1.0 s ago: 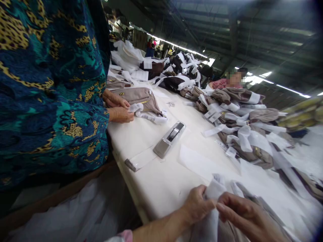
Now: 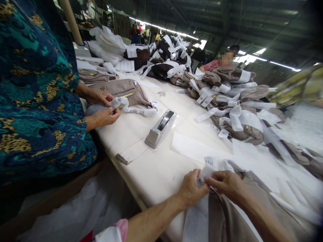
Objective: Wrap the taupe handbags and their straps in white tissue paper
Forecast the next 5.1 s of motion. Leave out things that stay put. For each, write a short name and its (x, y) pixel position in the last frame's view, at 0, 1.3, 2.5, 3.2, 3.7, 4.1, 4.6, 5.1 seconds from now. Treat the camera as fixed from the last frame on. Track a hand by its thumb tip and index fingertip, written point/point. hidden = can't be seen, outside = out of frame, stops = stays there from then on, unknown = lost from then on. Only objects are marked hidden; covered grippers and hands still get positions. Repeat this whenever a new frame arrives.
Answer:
taupe handbag with tissue-wrapped strap: (237, 214) (257, 234) (255, 222) (259, 228) (231, 232) outside outside (304, 226)
wide white tissue paper band: (247, 222) (247, 222) (247, 222) (247, 222) (229, 231) outside outside outside
left hand: (209, 185)/(207, 179) (207, 173)/(207, 172) (199, 170)/(202, 165) (201, 169)/(205, 176) (226, 151)/(216, 154) (250, 233)/(248, 209) outside (272, 221)/(237, 178)
right hand: (207, 178)/(217, 190) (220, 178)/(217, 183) (203, 175)/(202, 178) (250, 173)/(238, 170) outside outside/(257, 231) outside unknown

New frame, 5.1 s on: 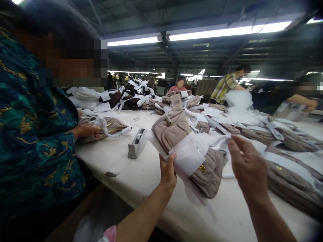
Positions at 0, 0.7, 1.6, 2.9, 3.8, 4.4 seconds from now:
taupe handbag with tissue-wrapped strap: (188, 151) (183, 181) (194, 182) (191, 180) stops
wide white tissue paper band: (189, 153) (183, 175) (193, 174) (193, 173) (194, 171) (193, 173)
left hand: (175, 154)/(167, 146) (180, 175)/(183, 169) (190, 173)/(189, 172) (189, 170)/(187, 172) (195, 172)/(189, 173) (196, 178)/(192, 178)
right hand: (229, 143)/(229, 136) (198, 171)/(194, 167) (200, 178)/(194, 178) (195, 178)/(189, 178) (201, 175)/(192, 170) (198, 182)/(193, 180)

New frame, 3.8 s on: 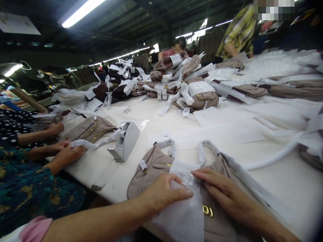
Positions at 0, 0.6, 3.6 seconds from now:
left hand: (190, 192)/(183, 188) (194, 200)/(188, 197) unknown
right hand: (205, 189)/(189, 181) (197, 208)/(190, 201) (177, 149)/(178, 150)

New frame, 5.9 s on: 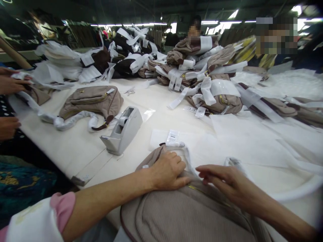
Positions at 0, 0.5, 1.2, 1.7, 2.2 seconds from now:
taupe handbag with tissue-wrapped strap: (192, 212) (192, 200) (188, 203) (180, 197) (178, 192)
left hand: (190, 181)/(179, 173) (186, 202)/(179, 193) (196, 197)/(188, 178) (181, 198)/(175, 207) (186, 197)/(188, 199)
right hand: (213, 176)/(200, 173) (187, 185)/(185, 179) (199, 197)/(196, 200) (209, 197)/(198, 186) (199, 206)/(191, 204)

